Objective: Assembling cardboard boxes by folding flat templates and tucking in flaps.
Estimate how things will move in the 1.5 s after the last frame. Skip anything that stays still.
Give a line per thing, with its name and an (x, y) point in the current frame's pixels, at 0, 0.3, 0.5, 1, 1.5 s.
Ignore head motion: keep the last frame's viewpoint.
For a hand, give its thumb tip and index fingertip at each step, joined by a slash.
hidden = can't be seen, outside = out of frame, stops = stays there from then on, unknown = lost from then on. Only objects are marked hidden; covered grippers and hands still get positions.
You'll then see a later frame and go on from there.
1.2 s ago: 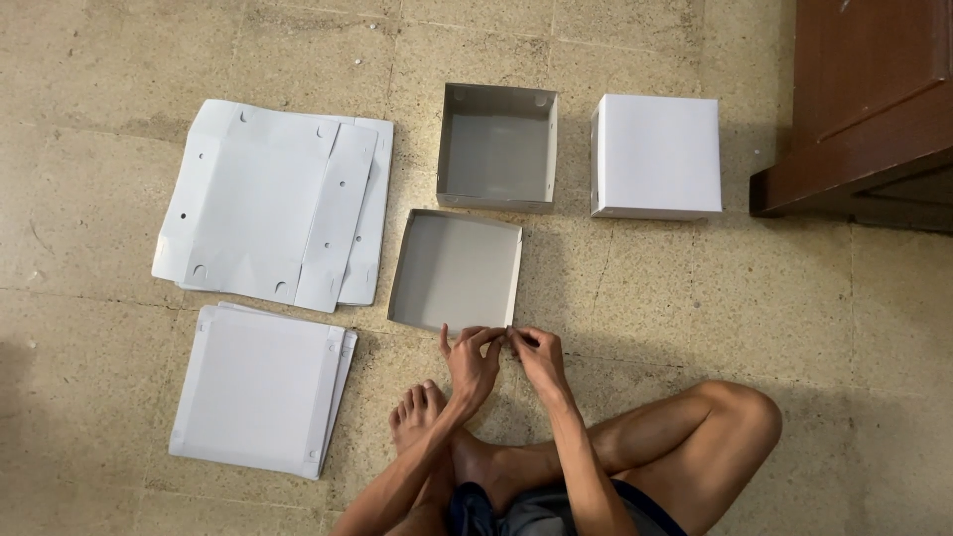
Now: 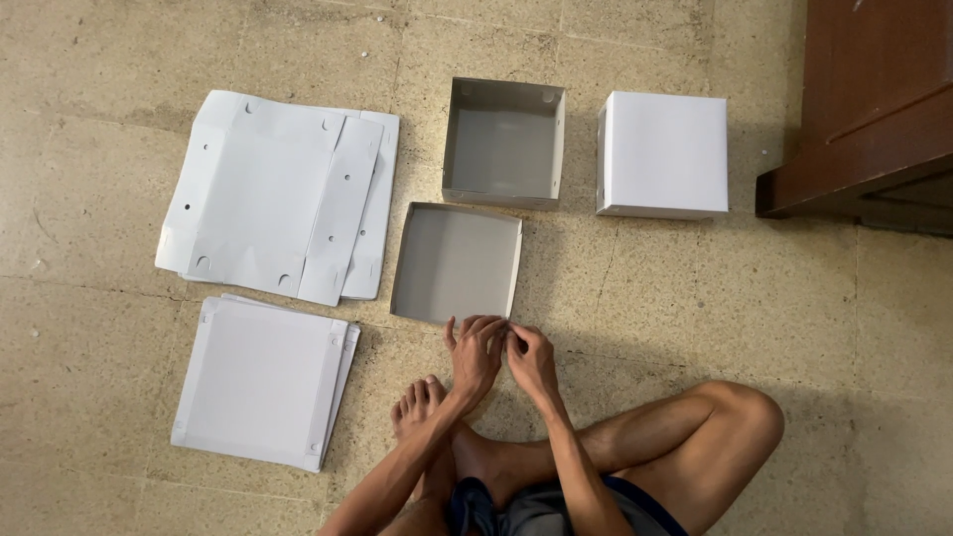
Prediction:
shallow cardboard box lid: (457, 266) (451, 265) (464, 268) (485, 269) (500, 279)
left hand: (484, 350)/(482, 340) (462, 376)/(454, 363) (437, 306)/(431, 290) (422, 311)/(420, 305) (442, 322)/(437, 321)
right hand: (513, 331)/(508, 323) (505, 323)/(506, 329) (504, 322)/(512, 335) (532, 323)/(538, 341) (547, 331)/(554, 350)

